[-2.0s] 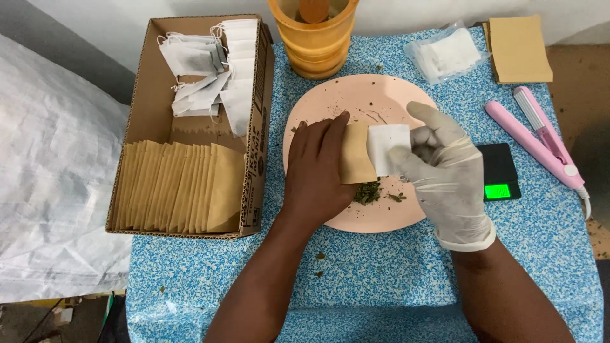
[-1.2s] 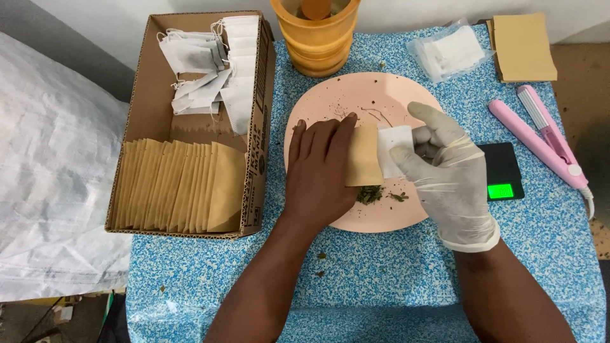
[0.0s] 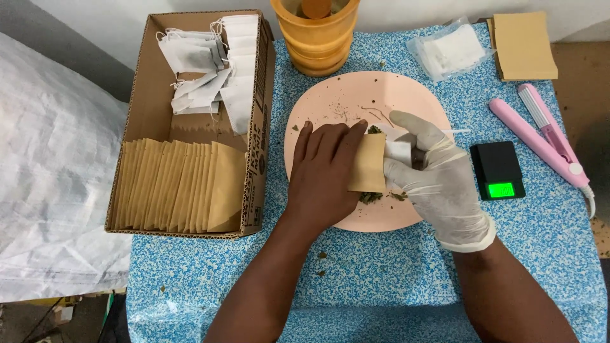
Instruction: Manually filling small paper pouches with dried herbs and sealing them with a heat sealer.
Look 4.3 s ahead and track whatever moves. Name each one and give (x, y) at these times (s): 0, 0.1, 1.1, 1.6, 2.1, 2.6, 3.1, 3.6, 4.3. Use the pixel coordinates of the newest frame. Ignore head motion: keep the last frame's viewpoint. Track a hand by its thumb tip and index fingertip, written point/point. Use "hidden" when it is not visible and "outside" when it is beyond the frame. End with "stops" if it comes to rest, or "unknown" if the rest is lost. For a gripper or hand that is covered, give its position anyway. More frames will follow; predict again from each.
brown paper pouch: (356, 161) (356, 161) (349, 173) (347, 178) (364, 132) (351, 132) (336, 140) (338, 139) (337, 135)
white tea bag: (393, 157) (393, 157) (383, 188) (378, 196) (401, 178) (388, 184) hidden hidden hidden
left hand: (351, 187)/(362, 126) (353, 187)/(362, 126) (355, 192)/(369, 140) (348, 198)/(373, 147) (341, 143)/(319, 99) (306, 112)/(319, 86) (280, 112)/(311, 87) (272, 115)/(314, 83) (298, 121)/(299, 93)
right hand: (380, 160)/(389, 115) (384, 157)/(391, 112) (396, 168)/(373, 179) (381, 181)/(371, 194) (396, 167)/(398, 168) (374, 176)/(381, 166) (356, 186)/(357, 173) (354, 190)/(354, 172) (357, 186)/(348, 165)

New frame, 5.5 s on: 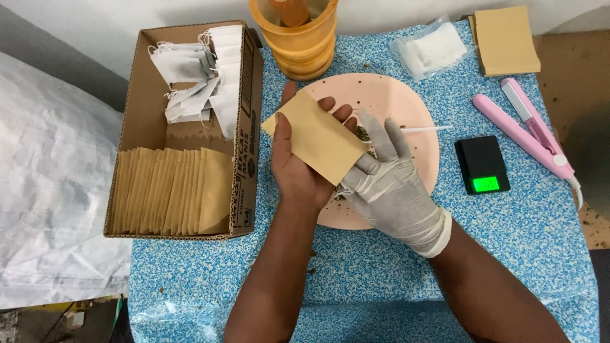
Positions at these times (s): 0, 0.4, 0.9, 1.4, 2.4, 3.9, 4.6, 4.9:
brown paper pouch: (315, 137) (330, 143) (325, 141) (328, 141) (321, 138) (330, 140) stops
left hand: (280, 116)/(295, 85) (300, 118)/(310, 90) (295, 117)/(310, 92) (301, 116)/(312, 90) (292, 115)/(306, 91) (297, 119)/(305, 95) (291, 122)/(306, 94) (296, 122)/(310, 94)
right hand: (341, 187)/(323, 156) (356, 179)/(338, 145) (352, 184)/(331, 152) (348, 170)/(330, 148) (354, 164)/(328, 148) (346, 169)/(326, 145) (344, 165)/(327, 150) (352, 165)/(327, 145)

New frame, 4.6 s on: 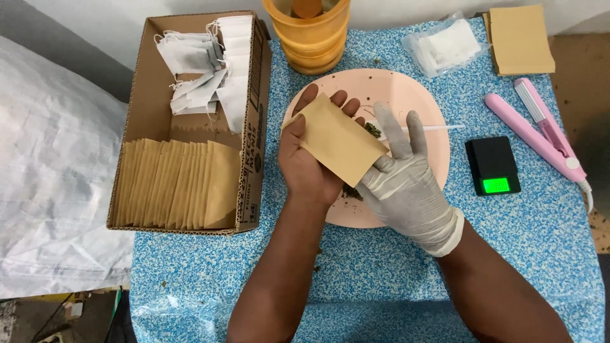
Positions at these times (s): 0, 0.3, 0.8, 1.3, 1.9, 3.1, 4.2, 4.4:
brown paper pouch: (335, 139) (338, 141) (332, 136) (316, 131) (335, 136) (349, 137) (404, 116) (414, 127)
left hand: (302, 119)/(317, 90) (307, 119)/(322, 90) (296, 117)/(311, 91) (276, 118)/(288, 88) (297, 121)/(310, 95) (309, 122)/(320, 98) (382, 137)/(342, 85) (387, 143)/(376, 98)
right hand: (355, 164)/(338, 148) (363, 164)/(338, 143) (359, 163)/(351, 158) (360, 172)/(373, 152) (376, 150)/(383, 148) (410, 144)/(419, 118) (439, 127)/(463, 94) (447, 125)/(506, 73)

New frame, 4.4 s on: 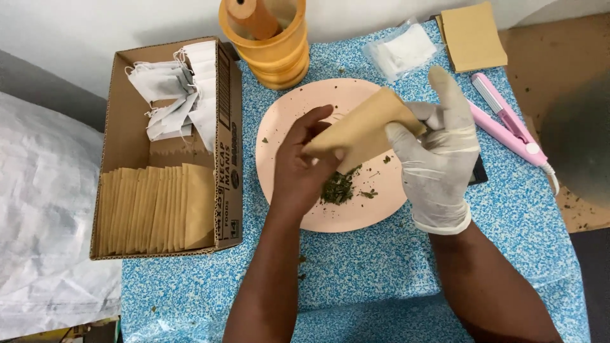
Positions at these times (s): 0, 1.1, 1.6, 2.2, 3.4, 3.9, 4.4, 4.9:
brown paper pouch: (363, 131) (353, 155) (368, 162) (372, 166) (397, 183) (399, 185) (399, 186) (392, 167)
pink heat sealer: (503, 120) (503, 120) (499, 120) (494, 122) (430, 171) stops
left hand: (340, 149)/(327, 108) (346, 144)/(333, 161) (358, 151)/(348, 163) (358, 157)/(353, 162) (393, 173)/(392, 161) (395, 175)/(392, 175) (396, 175)/(395, 174) (393, 173)/(391, 165)
right hand: (393, 127)/(436, 76) (411, 109)/(433, 65) (499, 131)/(526, 102) (502, 138)/(519, 117) (435, 187)/(443, 148) (436, 187)/(444, 151) (436, 187)/(445, 151) (428, 183)/(447, 150)

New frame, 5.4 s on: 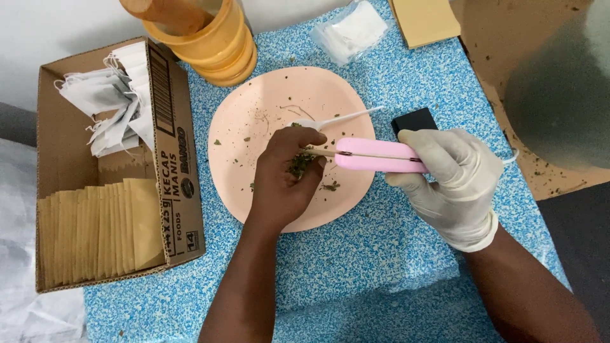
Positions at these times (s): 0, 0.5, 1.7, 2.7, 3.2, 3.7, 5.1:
left hand: (319, 160)/(322, 139) (318, 160)/(324, 145) (306, 155)/(312, 139) (292, 149)/(302, 137) (296, 152)/(303, 137) stops

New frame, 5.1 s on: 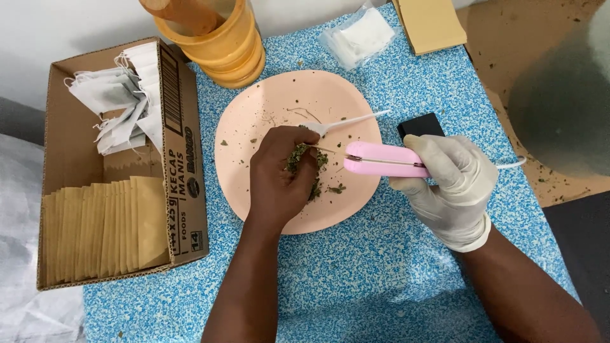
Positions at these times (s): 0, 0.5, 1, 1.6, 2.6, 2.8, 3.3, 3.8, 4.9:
left hand: (308, 152)/(315, 138) (309, 153)/(316, 137) (308, 152)/(316, 137) (309, 153)/(316, 137) (311, 154)/(319, 139) (314, 156)/(321, 140) (317, 158)/(324, 141) stops

